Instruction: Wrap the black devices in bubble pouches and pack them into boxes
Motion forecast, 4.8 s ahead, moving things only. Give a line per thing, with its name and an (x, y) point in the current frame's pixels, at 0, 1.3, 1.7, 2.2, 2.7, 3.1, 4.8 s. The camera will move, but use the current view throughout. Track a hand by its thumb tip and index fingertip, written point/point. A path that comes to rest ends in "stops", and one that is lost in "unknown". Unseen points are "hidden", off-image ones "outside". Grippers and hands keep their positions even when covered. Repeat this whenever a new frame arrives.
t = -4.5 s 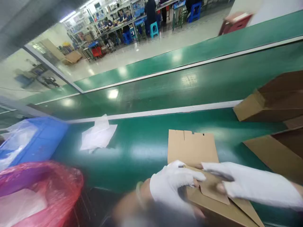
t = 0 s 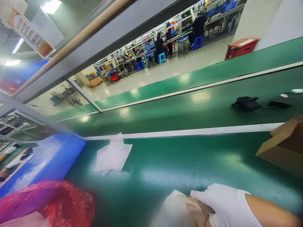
small cardboard box: (199, 211) (148, 149) stops
black device with wired module: (253, 104) hidden (207, 112) (197, 171) (217, 222) (213, 206) hidden
left hand: outside/(197, 210) (152, 176)/(155, 184) (188, 157)/(194, 163) (203, 187)/(184, 158) outside/(199, 199) (209, 176)/(206, 171) (117, 168)/(118, 163)

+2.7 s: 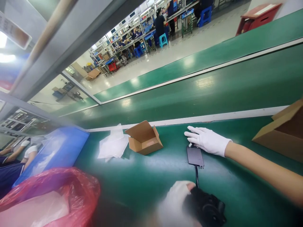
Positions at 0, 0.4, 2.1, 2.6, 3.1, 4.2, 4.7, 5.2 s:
black device with wired module: (203, 199) (200, 186) hidden hidden hidden (167, 188) (167, 192) (169, 197)
bubble pouch: hidden hidden hidden (114, 145) (133, 179) (136, 172) (135, 176) (142, 177)
left hand: (205, 223)/(191, 181) (201, 161)/(199, 156) (117, 156)/(118, 152) (124, 145)/(124, 144) (144, 184)/(141, 183) (146, 191)/(146, 191) (146, 186)/(148, 186) (149, 186)/(149, 186)
right hand: (195, 141)/(191, 141) (201, 147)/(194, 151) unknown

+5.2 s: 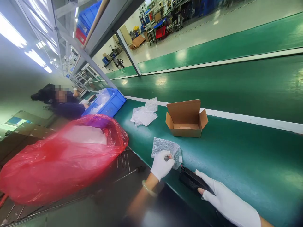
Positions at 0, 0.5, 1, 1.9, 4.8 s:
black device with wired module: (195, 181) (198, 180) (222, 190) outside (193, 144)
bubble pouch: (167, 151) (176, 153) (205, 160) (239, 187) (222, 120)
left hand: (171, 162)/(171, 162) (184, 176)/(185, 175) (213, 192)/(216, 189) outside (189, 166)/(190, 130)
right hand: (200, 186)/(195, 172) (199, 180)/(199, 161) (219, 190)/(211, 170) (250, 195)/(248, 214) (213, 121)/(212, 113)

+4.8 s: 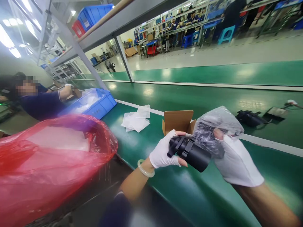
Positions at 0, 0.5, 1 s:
black device with wired module: (193, 150) (205, 165) (189, 125)
left hand: (194, 171)/(189, 137) (199, 149)/(194, 150) (189, 137)/(191, 118)

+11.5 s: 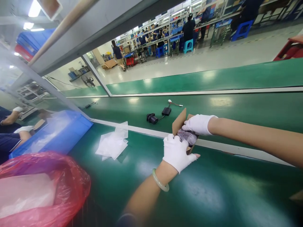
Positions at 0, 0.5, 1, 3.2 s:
small cardboard box: (184, 131) (207, 111) (204, 106) (204, 106)
black device with wired module: (187, 137) (202, 113) (202, 107) (202, 107)
bubble pouch: (187, 136) (203, 112) (202, 106) (202, 106)
black device with wired module: (156, 117) (148, 117) (145, 117) hidden
left hand: (200, 157)/(185, 148) (145, 115)/(136, 116) (145, 115)/(142, 114) (124, 136)/(127, 136)
right hand: (196, 132)/(187, 132) (208, 118)/(205, 109) (180, 129)/(175, 120) unknown

